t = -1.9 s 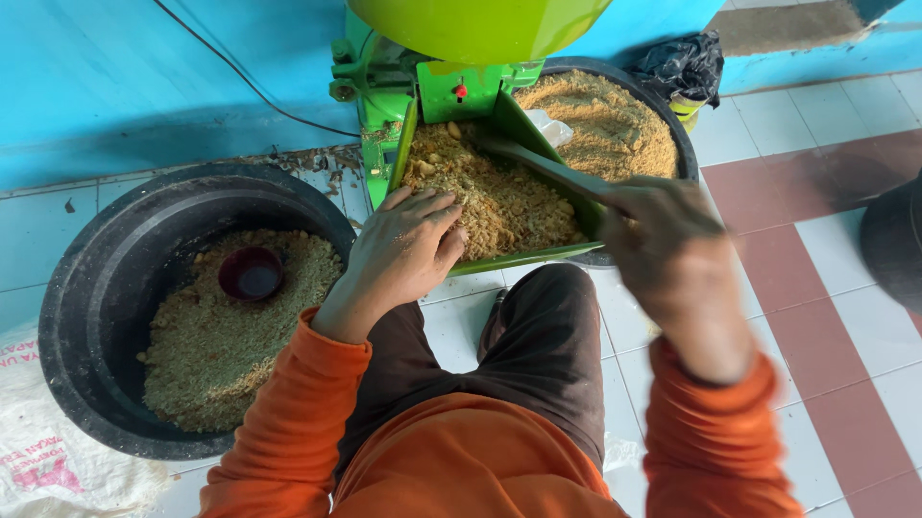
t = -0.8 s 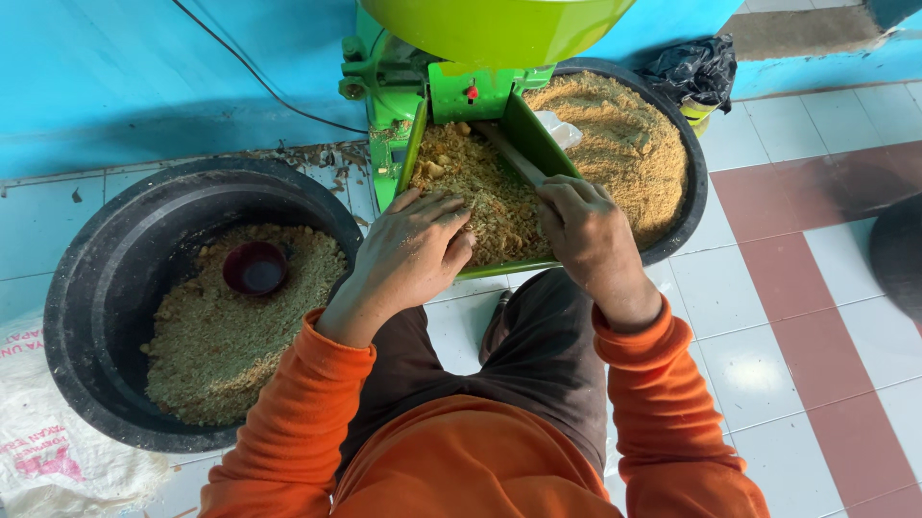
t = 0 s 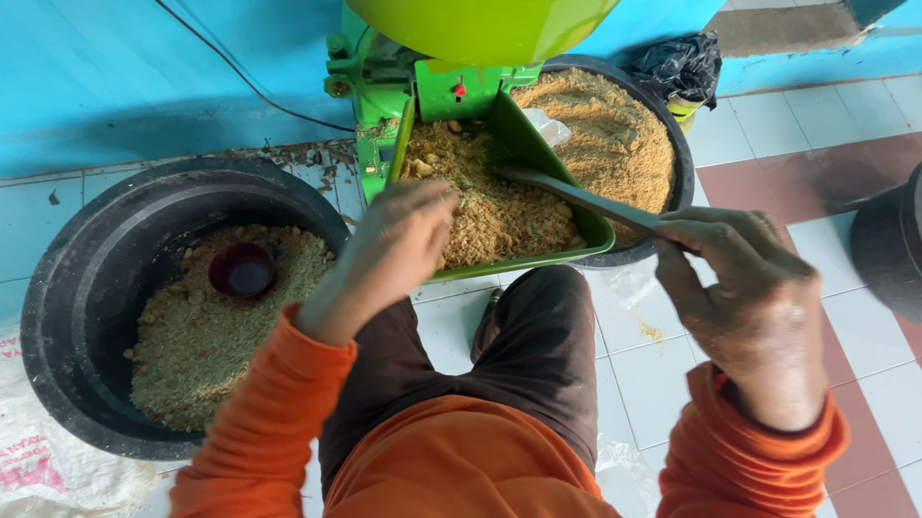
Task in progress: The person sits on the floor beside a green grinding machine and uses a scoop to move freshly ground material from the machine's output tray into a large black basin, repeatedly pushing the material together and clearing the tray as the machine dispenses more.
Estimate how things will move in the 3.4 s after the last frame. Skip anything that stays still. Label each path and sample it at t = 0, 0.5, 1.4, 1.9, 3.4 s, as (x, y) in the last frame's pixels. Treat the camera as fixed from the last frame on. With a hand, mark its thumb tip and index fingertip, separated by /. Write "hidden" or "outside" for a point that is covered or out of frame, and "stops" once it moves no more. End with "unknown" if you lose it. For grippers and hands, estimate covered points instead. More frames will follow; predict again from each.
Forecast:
wooden spatula: (594, 203) (577, 218) (574, 219) (577, 210) (504, 164)
left hand: (451, 215)/(456, 198) (417, 121)/(410, 125) (439, 125)/(434, 126) (448, 155)/(449, 157) (440, 299)/(446, 279)
right hand: (662, 241)/(671, 223) (651, 261)/(663, 247) (655, 266)/(668, 250) (651, 260)/(663, 247) (610, 234)/(605, 223)

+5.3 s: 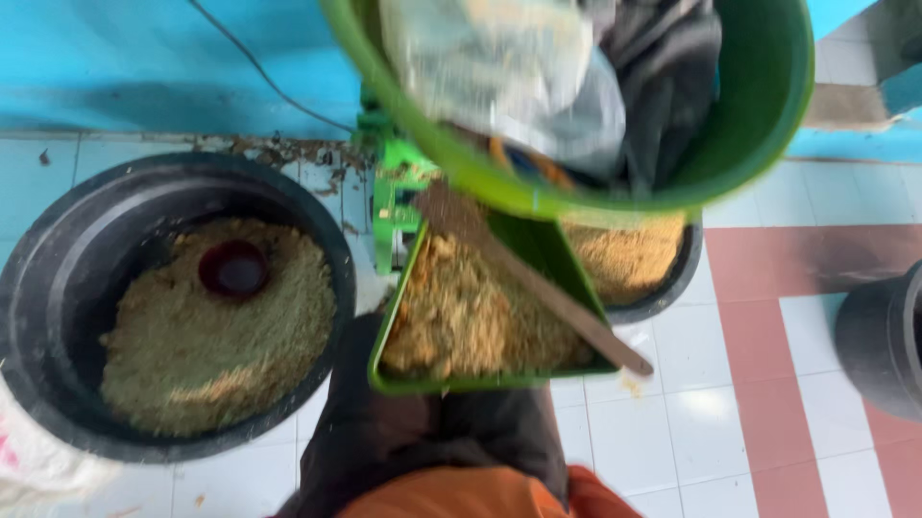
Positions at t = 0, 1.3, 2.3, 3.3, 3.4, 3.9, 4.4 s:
wooden spatula: (530, 279) (521, 239) (590, 256) (547, 219) (544, 213) (586, 247) (611, 239)
left hand: (303, 482)/(305, 501) (461, 292)/(458, 276) (483, 301)/(476, 281) (475, 300)/(473, 289) (473, 298)/(468, 293) (475, 295)/(470, 290) (478, 303)/(470, 298)
right hand: (550, 437)/(566, 439) (549, 330)/(564, 325) (648, 354)/(658, 346) (580, 309)/(584, 302) (566, 297)/(572, 286) (635, 338)/(648, 343) (680, 327)/(706, 343)

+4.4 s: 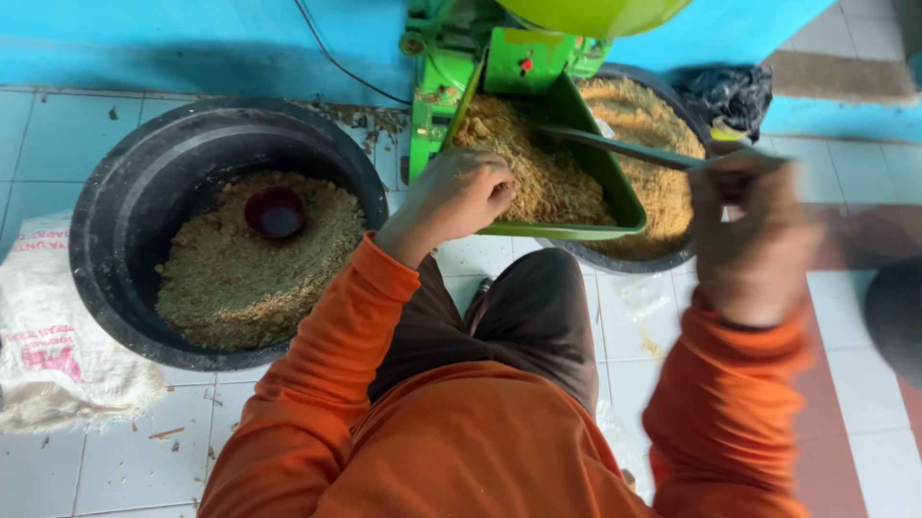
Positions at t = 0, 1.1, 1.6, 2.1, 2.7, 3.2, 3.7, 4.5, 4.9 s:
wooden spatula: (634, 150) (587, 158) (576, 145) (568, 138) (563, 145) (585, 157) (559, 154) (583, 153) (583, 154)
left hand: (510, 191)/(502, 190) (509, 192)/(500, 191) (507, 191)/(495, 196) (505, 191)/(498, 192) (451, 126)/(446, 133) (454, 152)/(466, 138) (499, 178)/(491, 168) (496, 179)/(485, 183) (495, 177)/(484, 184)
right hand: (698, 177)/(722, 181) (635, 202)/(639, 205) (622, 183)/(624, 178) (610, 164)/(616, 164) (588, 181)/(599, 177) (609, 197)/(620, 190) (593, 206)/(600, 198) (615, 195)/(621, 190) (605, 187)/(612, 177)

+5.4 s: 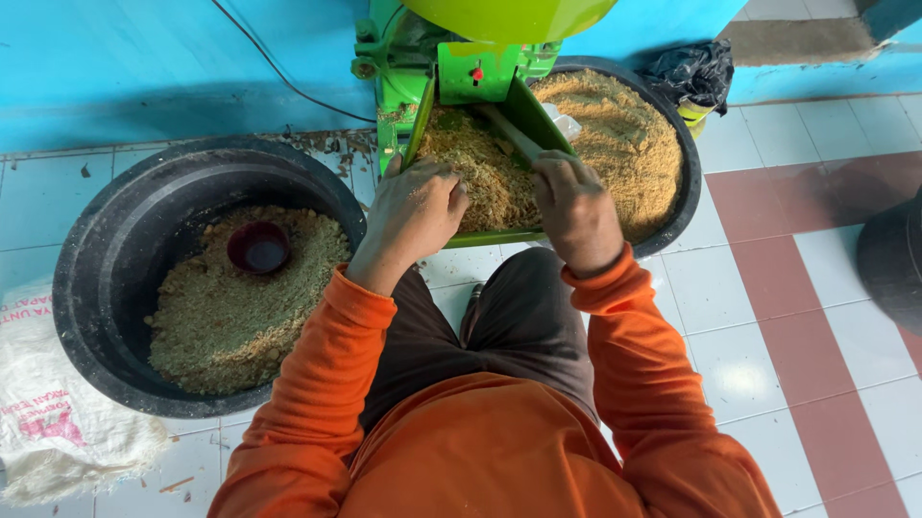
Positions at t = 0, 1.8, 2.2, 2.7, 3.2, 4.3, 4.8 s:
wooden spatula: (521, 142) hidden hidden hidden (548, 150) (531, 143) (549, 156)
left hand: (461, 191)/(450, 196) (535, 189)/(520, 179) (512, 178)/(479, 179) (499, 166)/(485, 177) (533, 176)/(527, 177) (446, 140)/(439, 152) (414, 141)/(410, 155)

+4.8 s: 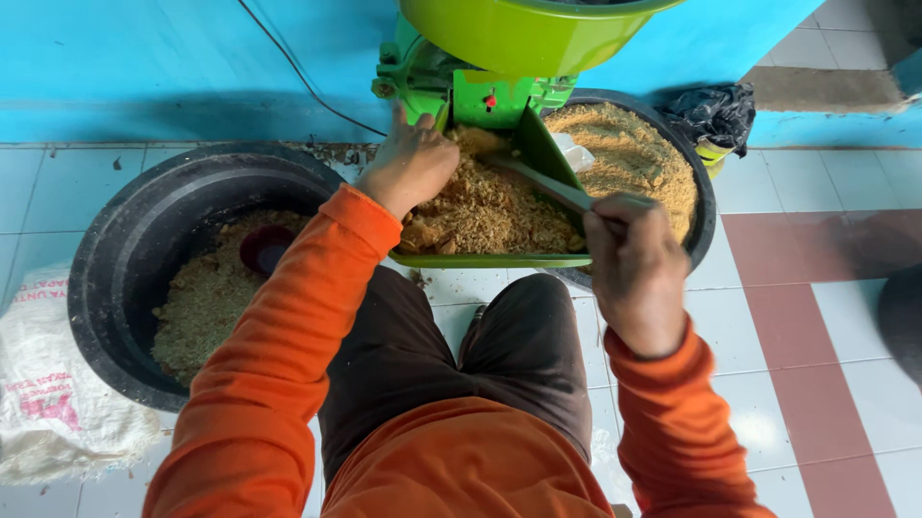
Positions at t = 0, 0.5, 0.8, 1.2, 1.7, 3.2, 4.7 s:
wooden spatula: (553, 187) (550, 188) (575, 197) (558, 192) (537, 184) (568, 201) (565, 204)
left hand: (431, 161)/(426, 174) (433, 165)/(427, 174) (429, 158)/(425, 168) (452, 136)/(446, 150) (428, 156)/(421, 172) (466, 210)/(469, 196) (466, 212)/(459, 209)
right hand: (603, 218)/(621, 215) (582, 210)/(596, 210) (613, 224)/(631, 224) (596, 223)/(612, 220) (564, 214)/(577, 213) (598, 233)/(612, 231) (603, 241)/(615, 236)

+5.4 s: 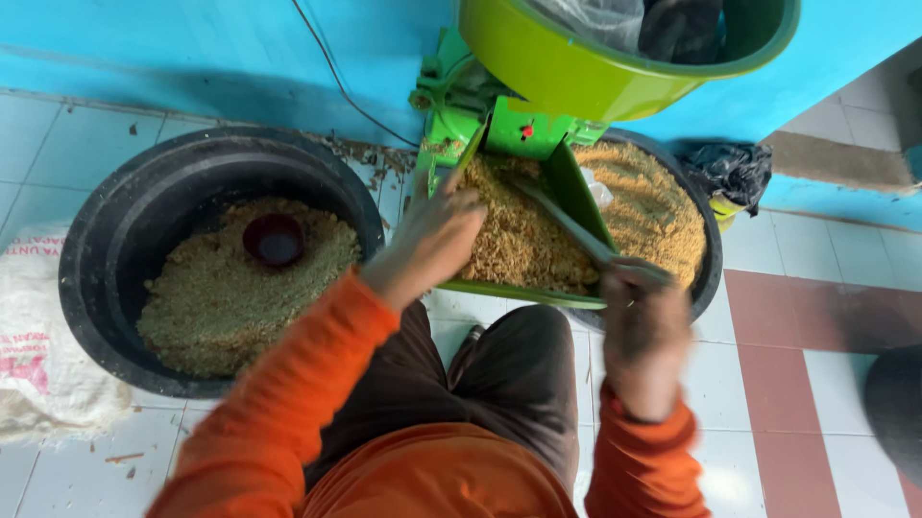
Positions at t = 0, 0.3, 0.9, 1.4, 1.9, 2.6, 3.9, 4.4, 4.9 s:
wooden spatula: (579, 233) (643, 273) (538, 232) (572, 218) (549, 218) (562, 240) (583, 239) (588, 271) (535, 212)
left hand: (472, 218)/(473, 218) (469, 176)/(463, 184) (453, 215)/(444, 221) (450, 209)/(442, 216) (451, 212)/(444, 219) (467, 156)/(479, 164) (455, 211)/(441, 217) (478, 155)/(478, 162) (469, 231)/(472, 218)
right hand: (612, 271)/(620, 262) (713, 342)/(734, 340) (573, 279)/(587, 278) (615, 256)/(629, 257) (584, 256)/(600, 257) (577, 271)/(593, 269) (614, 287)/(627, 288) (610, 322)/(627, 324) (539, 247)/(547, 245)

